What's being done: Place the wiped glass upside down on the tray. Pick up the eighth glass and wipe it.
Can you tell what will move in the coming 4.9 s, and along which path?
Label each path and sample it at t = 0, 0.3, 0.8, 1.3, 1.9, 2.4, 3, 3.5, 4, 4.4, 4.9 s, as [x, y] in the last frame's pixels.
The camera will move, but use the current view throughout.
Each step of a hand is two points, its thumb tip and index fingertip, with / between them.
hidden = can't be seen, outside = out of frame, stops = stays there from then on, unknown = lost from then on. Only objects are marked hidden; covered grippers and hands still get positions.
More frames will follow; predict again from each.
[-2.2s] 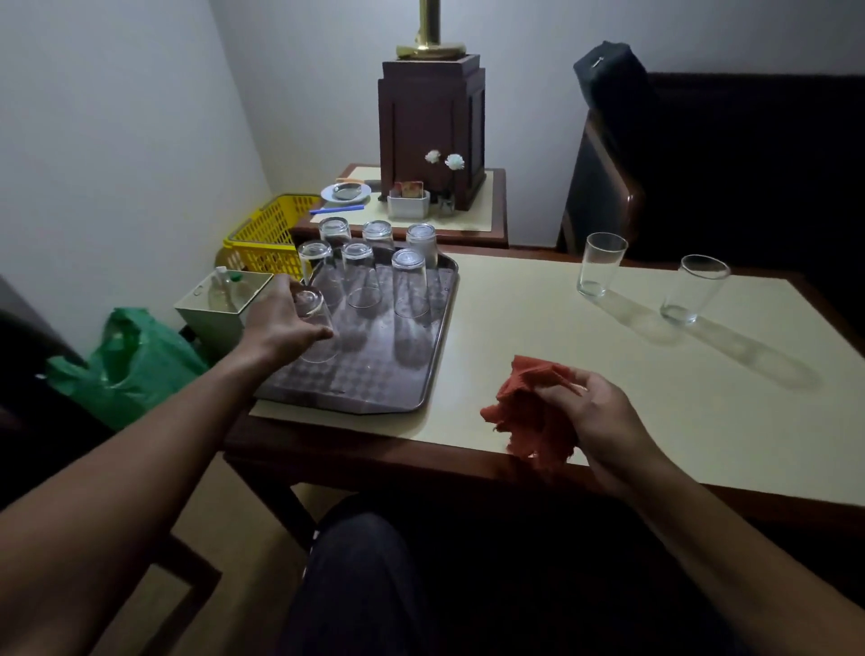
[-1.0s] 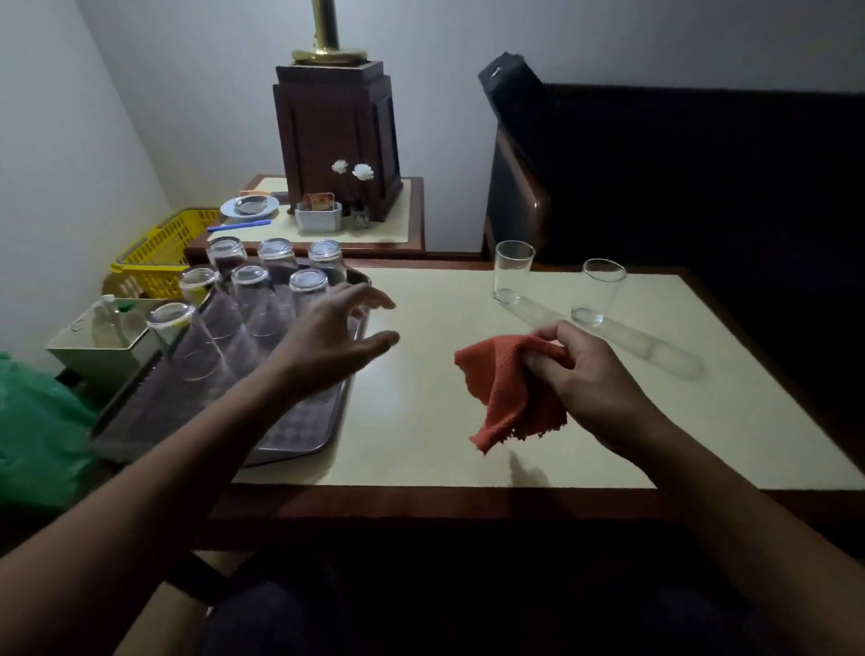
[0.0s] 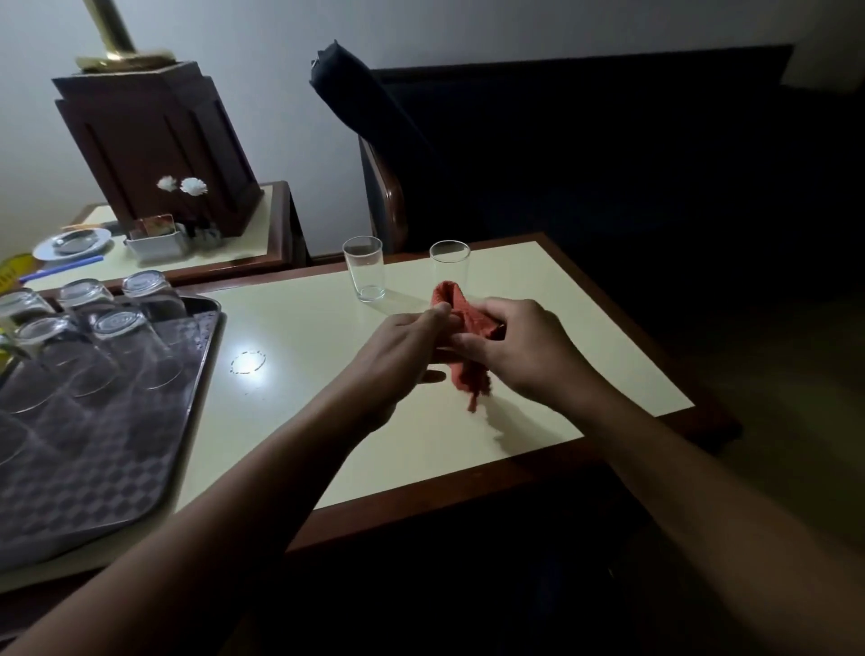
red cloth: [465, 331] [478, 364] [489, 360] [503, 335] [556, 308] [509, 296] [347, 395] [253, 503] [245, 489] [194, 496] [221, 448]
clear drinking glass: [450, 268] [450, 268] [450, 268] [450, 268] [448, 272] [445, 330] [312, 415] [255, 497] [258, 473] [219, 480] [206, 452]
left hand: [443, 307]/[468, 332] [459, 363]/[450, 324] [459, 367]/[460, 302] [488, 317]/[479, 320] [471, 280]/[435, 260] [452, 366]/[446, 300] [279, 447]/[284, 406] [216, 478]/[260, 473] [206, 452]/[270, 469] [160, 502]/[205, 433] [154, 543]/[167, 412]
right hand: [458, 334]/[456, 323] [497, 334]/[477, 325] [515, 336]/[535, 300] [495, 351]/[492, 312] [558, 306]/[558, 317] [516, 297]/[517, 275] [381, 382]/[391, 363] [340, 532]/[198, 536] [296, 522]/[211, 470] [268, 538]/[169, 471] [253, 515]/[228, 421]

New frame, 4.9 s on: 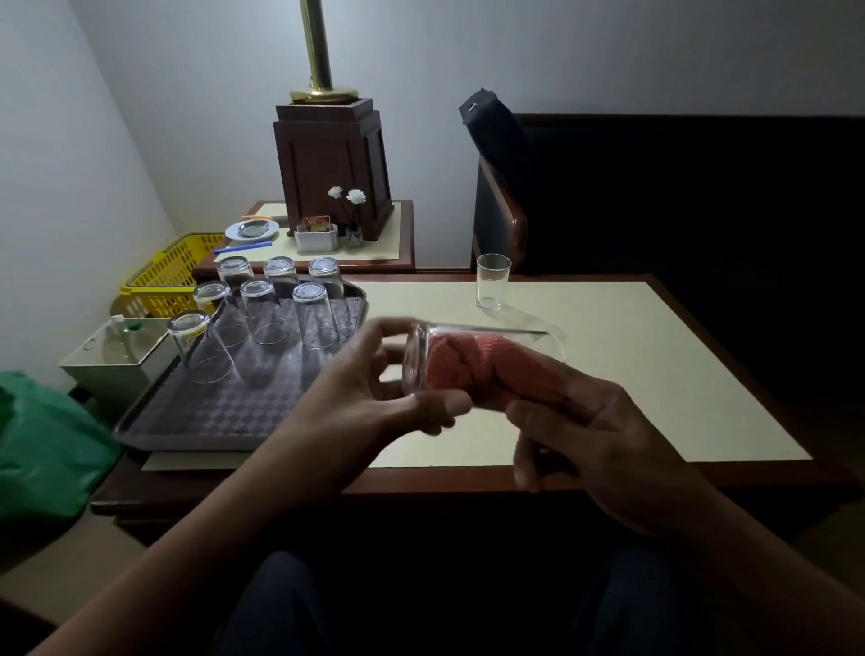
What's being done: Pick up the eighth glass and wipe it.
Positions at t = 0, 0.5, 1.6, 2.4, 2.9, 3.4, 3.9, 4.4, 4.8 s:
red cloth: [487, 368] [472, 403] [468, 410] [450, 413] [488, 395] [481, 413] [514, 399] [491, 417] [490, 478]
clear drinking glass: [482, 367] [466, 403] [459, 411] [449, 409] [455, 386] [450, 409] [426, 405] [439, 445] [475, 439]
left hand: [455, 413]/[437, 342] [455, 430]/[442, 372] [450, 450]/[447, 375] [439, 433]/[435, 380] [427, 378]/[433, 377] [453, 434]/[435, 402] [423, 431]/[412, 382] [433, 416]/[439, 438] [462, 488]/[465, 405]
right hand: [513, 411]/[484, 354] [480, 439]/[457, 390] [488, 419]/[457, 388] [466, 457]/[433, 392] [482, 431]/[475, 385] [482, 425]/[471, 406] [541, 382]/[519, 390] [509, 444]/[509, 429] [482, 444]/[472, 456]

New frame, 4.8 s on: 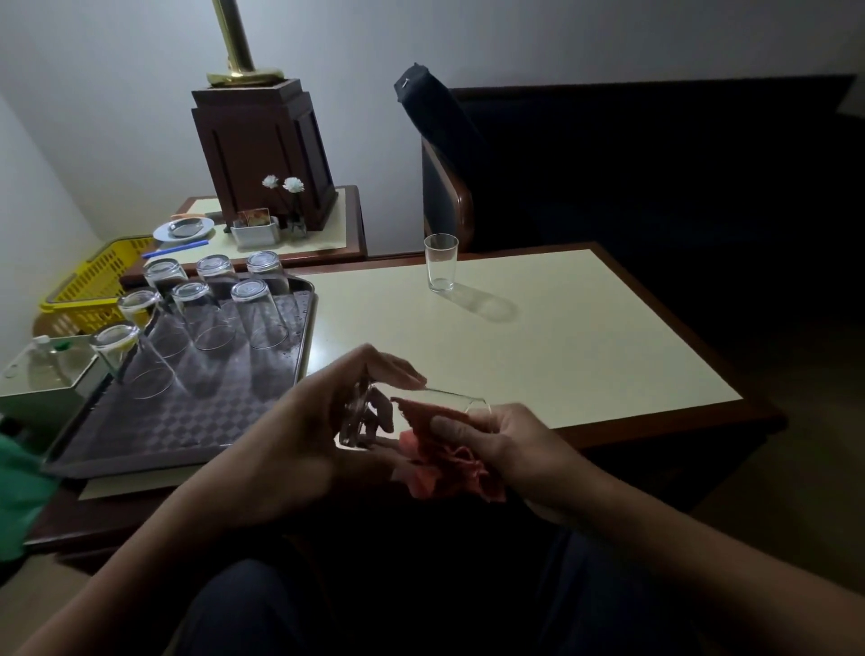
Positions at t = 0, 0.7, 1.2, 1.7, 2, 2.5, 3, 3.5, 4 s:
red cloth: [443, 457] [451, 459] [461, 435] [462, 435] [428, 416] [451, 409] [415, 402] [452, 409] [489, 400]
clear drinking glass: [416, 421] [416, 415] [430, 410] [436, 407] [432, 472] [431, 456] [428, 482] [404, 416] [409, 440]
left hand: [411, 471]/[409, 388] [410, 457]/[405, 385] [405, 417]/[406, 386] [399, 413]/[410, 388] [412, 402]/[409, 477] [412, 401]/[416, 437] [401, 388]/[419, 479] [385, 387]/[422, 402] [418, 486]/[422, 408]
right hand: [431, 425]/[425, 438] [431, 439]/[419, 437] [445, 428]/[435, 408] [445, 423]/[430, 404] [441, 437]/[428, 400] [440, 428]/[432, 387] [427, 432]/[414, 413] [435, 418]/[426, 384] [487, 371]/[450, 381]

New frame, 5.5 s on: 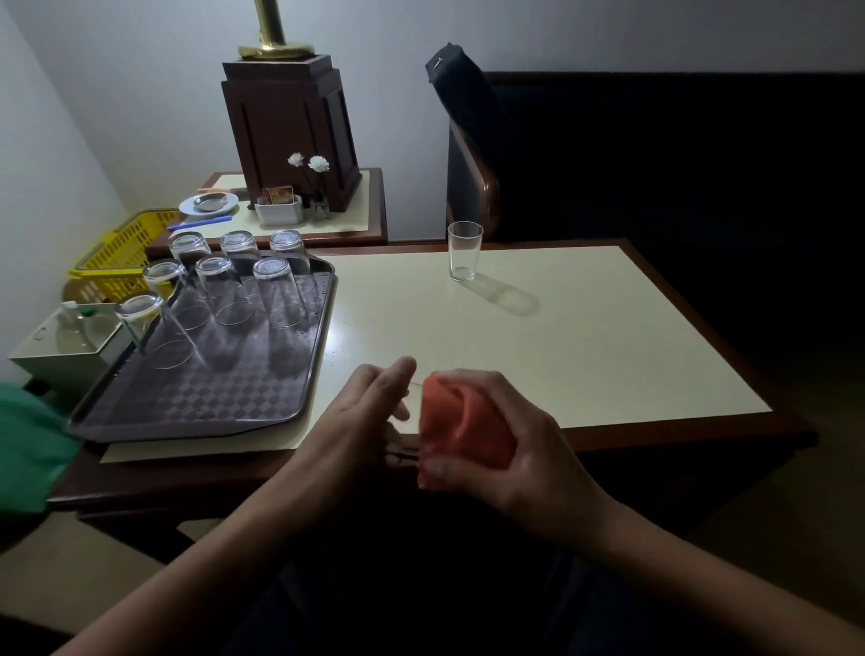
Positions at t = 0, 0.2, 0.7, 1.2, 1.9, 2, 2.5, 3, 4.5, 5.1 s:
red cloth: [462, 427] [465, 427] [461, 438] [480, 426] [462, 440] [478, 425] [484, 414] [495, 427] [441, 426] [468, 435]
clear drinking glass: [422, 422] [422, 427] [414, 427] [423, 435] [409, 441] [424, 427] [420, 417] [434, 405] [406, 393] [427, 440]
left hand: [409, 353]/[413, 393] [413, 362]/[410, 391] [416, 377]/[415, 418] [414, 384]/[422, 438] [415, 391]/[422, 449] [424, 386]/[429, 428] [405, 377]/[410, 413] [451, 442]/[438, 380] [391, 363]/[439, 406] [428, 439]/[427, 399]
right hand: [432, 460]/[435, 387] [437, 453]/[423, 405] [455, 476]/[436, 401] [457, 461]/[457, 388] [454, 481]/[438, 401] [449, 465]/[452, 388] [464, 441]/[461, 383] [493, 389]/[469, 400] [429, 476]/[449, 376] [456, 435]/[458, 407]

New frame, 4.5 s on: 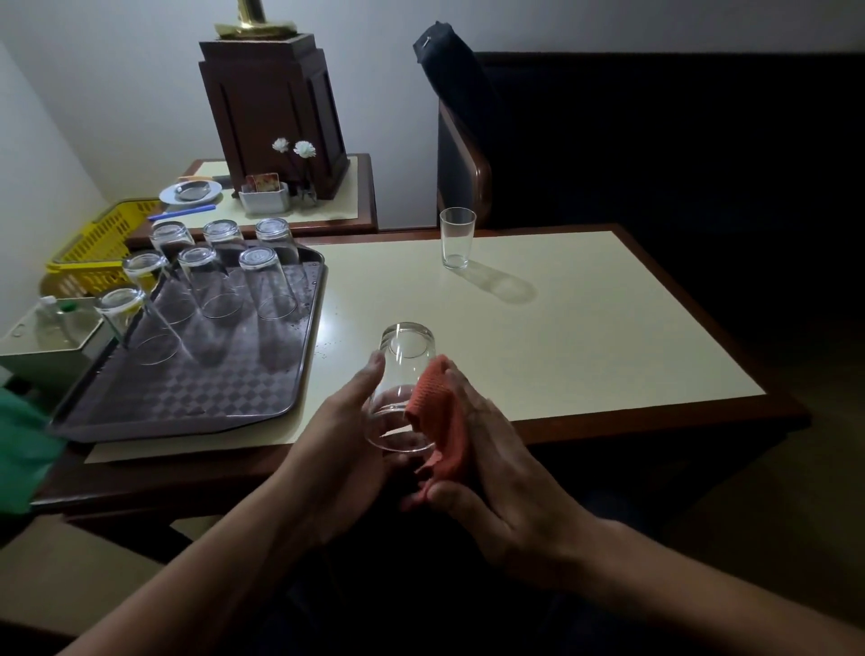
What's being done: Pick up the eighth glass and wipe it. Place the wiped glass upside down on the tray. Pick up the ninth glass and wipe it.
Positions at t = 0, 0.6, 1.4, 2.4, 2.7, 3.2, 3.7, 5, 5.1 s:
red cloth: [439, 419] [467, 426] [473, 369] [395, 348] [396, 340] [462, 319] [566, 316] [470, 315] [458, 317]
clear drinking glass: [403, 385] [426, 433] [407, 386] [215, 326] [205, 315] stops
clear drinking glass: [457, 237] [457, 237] [457, 237] [457, 237] [457, 237] [457, 237] [458, 232] [408, 301] [405, 314]
left hand: [386, 355]/[436, 398] [427, 432]/[423, 391] [399, 377]/[400, 389] [237, 326]/[205, 296] [218, 311]/[208, 277] [354, 288]/[348, 261] [485, 254]/[444, 231] [399, 328]/[375, 290] [394, 334]/[376, 304]
right hand: [428, 470]/[447, 367] [455, 427]/[456, 398] [478, 344]/[456, 346] [403, 334]/[389, 328] [403, 331]/[386, 322] [466, 309]/[470, 275] [588, 278]/[560, 280] [510, 320]/[478, 303] [508, 333]/[469, 315]

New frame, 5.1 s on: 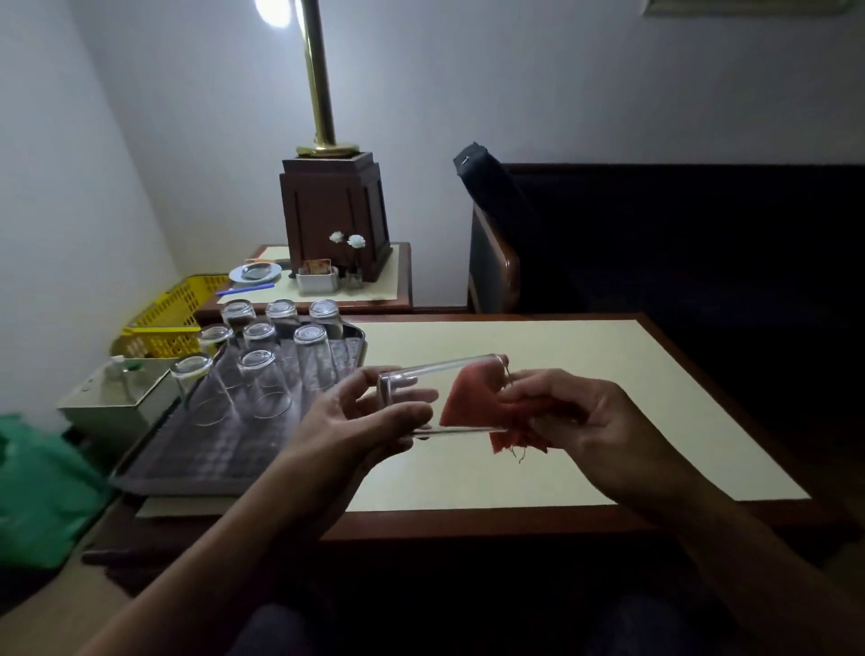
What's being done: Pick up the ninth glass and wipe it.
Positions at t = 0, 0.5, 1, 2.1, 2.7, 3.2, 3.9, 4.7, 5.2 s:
red cloth: [489, 402] [490, 401] [437, 434] [460, 456] [453, 443] [462, 457] [455, 450] [463, 448] [483, 446]
clear drinking glass: [443, 396] [446, 407] [446, 433] [456, 455] [455, 446] [456, 451] [447, 450] [439, 446] [415, 457]
left hand: [434, 415]/[417, 385] [427, 453]/[415, 377] [407, 455]/[413, 387] [427, 480]/[436, 432] [447, 465]/[438, 410] [439, 451]/[443, 443] [430, 478]/[443, 413] [412, 468]/[413, 420] [408, 506]/[415, 425]
right hand: [534, 418]/[499, 401] [525, 423]/[505, 394] [504, 486]/[445, 427] [481, 504]/[441, 443] [479, 490]/[446, 437] [487, 497]/[448, 439] [479, 491]/[442, 436] [489, 475]/[465, 433] [512, 437]/[492, 431]

